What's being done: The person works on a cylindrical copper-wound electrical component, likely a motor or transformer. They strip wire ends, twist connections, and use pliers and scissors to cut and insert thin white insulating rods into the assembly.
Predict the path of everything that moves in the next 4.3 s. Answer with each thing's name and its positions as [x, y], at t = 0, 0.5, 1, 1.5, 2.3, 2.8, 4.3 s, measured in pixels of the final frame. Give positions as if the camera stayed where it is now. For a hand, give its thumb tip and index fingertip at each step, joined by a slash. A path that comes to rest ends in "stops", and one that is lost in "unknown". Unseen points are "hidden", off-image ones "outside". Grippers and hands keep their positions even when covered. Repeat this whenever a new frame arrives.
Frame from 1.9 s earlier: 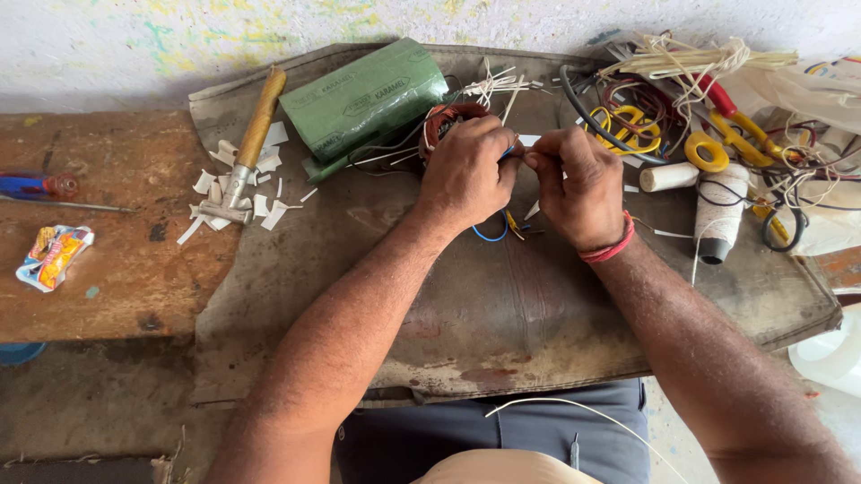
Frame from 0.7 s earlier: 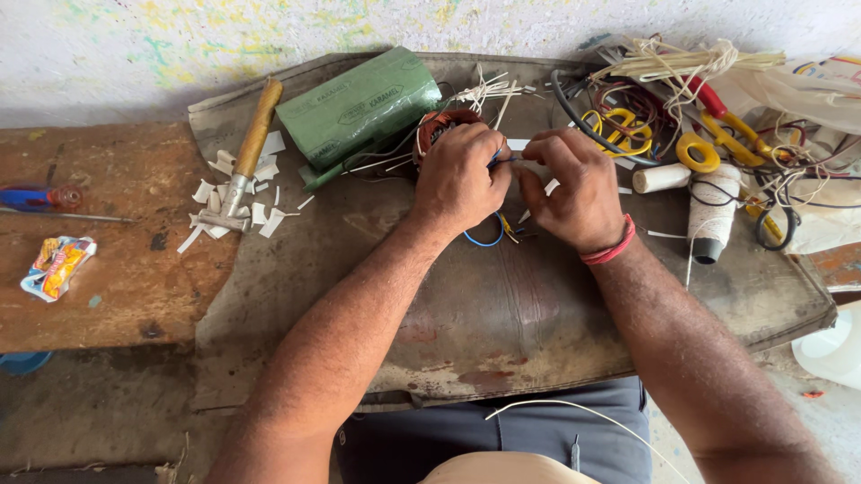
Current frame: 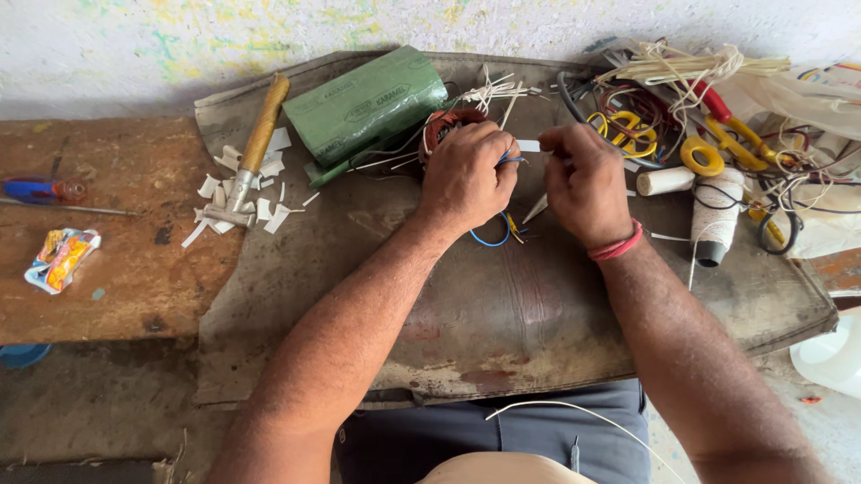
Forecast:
copper-wound motor stator: [449, 133] [449, 133] [449, 133] [449, 133] [449, 133] [449, 133] [472, 153]
blue lead wire: [491, 243] [490, 242] [494, 244] [494, 241] [481, 201] [441, 213] [440, 241]
left hand: [513, 157]/[506, 158] [510, 163]/[508, 160] [512, 160]/[510, 160] [511, 162]/[509, 160] [445, 126]/[482, 152] [326, 92]/[365, 115] [355, 100]/[402, 123]
right hand: [554, 157]/[548, 145] [527, 163]/[541, 166] [557, 164]/[552, 145] [532, 167]/[539, 172] [540, 154]/[536, 173] [545, 149]/[537, 167] [487, 131]/[470, 117]

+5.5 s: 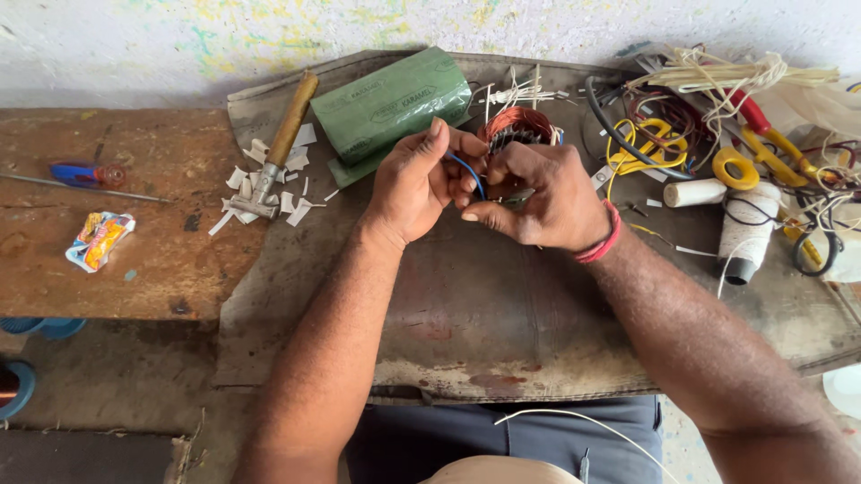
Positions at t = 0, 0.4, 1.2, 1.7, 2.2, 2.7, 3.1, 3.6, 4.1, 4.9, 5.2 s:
copper-wound motor stator: [519, 137] [520, 150] [520, 150] [520, 150] [520, 150] [520, 150] [520, 150] [522, 156] [517, 141] [512, 130] [512, 130]
blue lead wire: [470, 172] [470, 177] [509, 152] [533, 146] [547, 152] [547, 154] [546, 154] [548, 155] [567, 157] [584, 148] [581, 150]
left hand: [437, 123]/[474, 148] [447, 128]/[495, 144] [463, 181]/[467, 162] [494, 199]/[505, 203] [498, 227]/[504, 190] [514, 230]/[534, 179] [477, 180]/[483, 145] [499, 200]/[527, 138] [497, 198]/[497, 163] [528, 175]/[530, 177] [519, 168]/[517, 176]
right hand: [474, 216]/[502, 184] [479, 204]/[500, 193] [536, 177]/[538, 168] [559, 184]/[565, 179] [572, 185]/[575, 181] [573, 184]/[575, 178] [574, 185]/[574, 178] [578, 181]/[577, 175] [584, 176]/[583, 173] [556, 212]/[549, 203] [551, 206]/[548, 198]

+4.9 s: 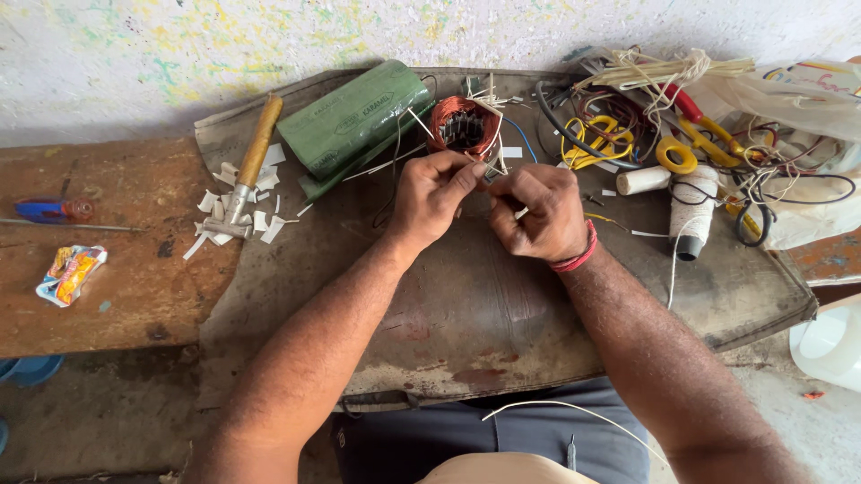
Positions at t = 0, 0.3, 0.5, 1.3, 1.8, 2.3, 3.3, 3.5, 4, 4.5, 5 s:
blue lead wire: [526, 141] [524, 144] [522, 140] [518, 138] [525, 143] [536, 156] [541, 161] [541, 160] [539, 154] [527, 138] [534, 163]
left hand: [480, 169]/[483, 172] [472, 165]/[471, 173] [472, 165]/[471, 173] [478, 169]/[484, 173] [484, 174]/[489, 180] [492, 190]/[492, 181] [493, 193]/[482, 198] [494, 196]/[489, 197] stops
right hand: [507, 201]/[499, 192] [501, 195]/[498, 188] [543, 143]/[531, 154] [503, 188]/[515, 176] [498, 186]/[510, 183] [512, 204]/[519, 192] [508, 211]/[510, 203] [507, 213]/[507, 204] [500, 210]/[501, 200] [504, 176]/[508, 178] [506, 214]/[507, 208]

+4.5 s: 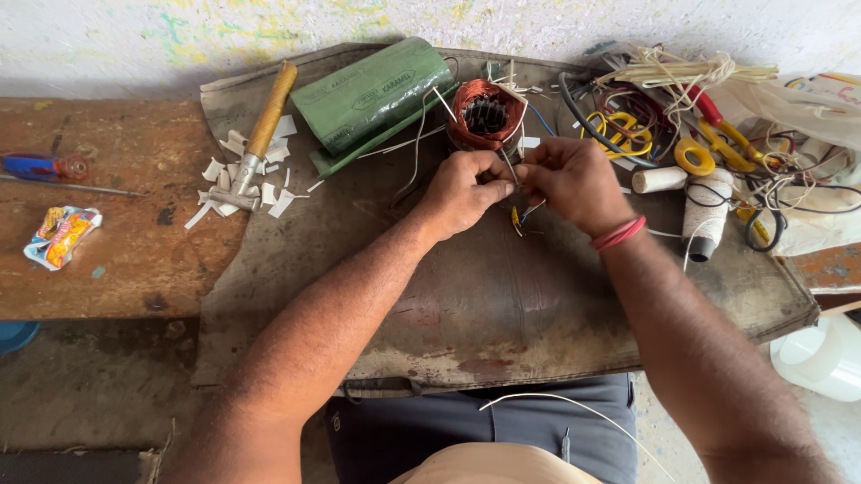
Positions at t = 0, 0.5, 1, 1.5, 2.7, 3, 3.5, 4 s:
blue lead wire: [548, 128] [553, 155] [545, 139] [544, 150] [532, 151] [533, 149] [529, 152] [537, 153]
right hand: [521, 166]/[525, 168] [521, 205]/[522, 200] [523, 177]/[529, 172] [521, 197]/[525, 193] [521, 196]/[524, 193] [527, 182]/[533, 183] [523, 186]/[533, 187] [523, 198]/[531, 199]

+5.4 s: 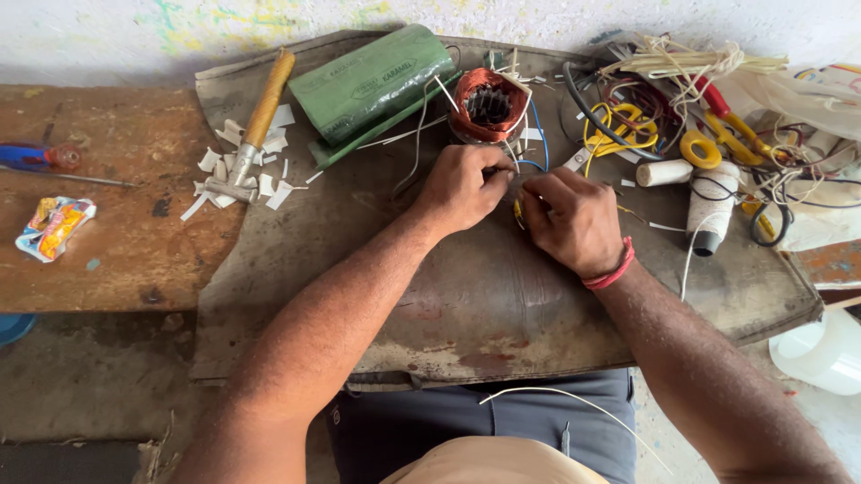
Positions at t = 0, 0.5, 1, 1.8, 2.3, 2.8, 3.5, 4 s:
right hand: [526, 192]/[531, 188] [540, 163]/[548, 159] [528, 170]/[536, 180] [541, 151]/[538, 175] [525, 171]/[529, 184] [532, 183]/[535, 170] [533, 182]/[538, 172] [542, 169]/[542, 170]

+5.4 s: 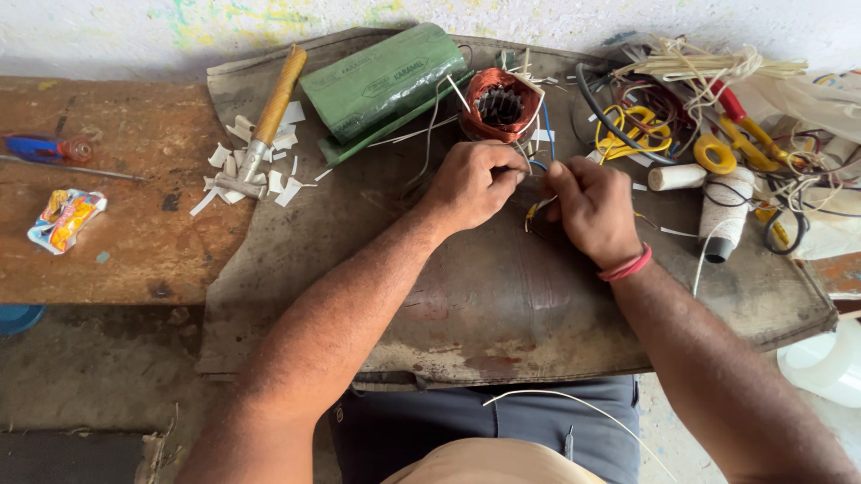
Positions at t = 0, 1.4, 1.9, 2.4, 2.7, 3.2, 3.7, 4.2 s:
blue lead wire: [552, 145] [552, 143] [550, 137] [549, 128] [547, 122] [546, 119] [564, 150] [574, 146]
left hand: [519, 173]/[523, 167] [520, 171]/[522, 166] [517, 170]/[520, 162] [519, 169]/[518, 165] [520, 169]/[519, 166] [520, 174]/[518, 167] [527, 178]/[514, 167] [523, 151]/[502, 168]
right hand: [550, 168]/[550, 181] [551, 163]/[553, 185] [533, 171]/[536, 165] [537, 164]/[551, 160] [542, 156]/[552, 152] [530, 154]/[544, 145] [675, 45]/[688, 29] [700, 105]/[728, 86]

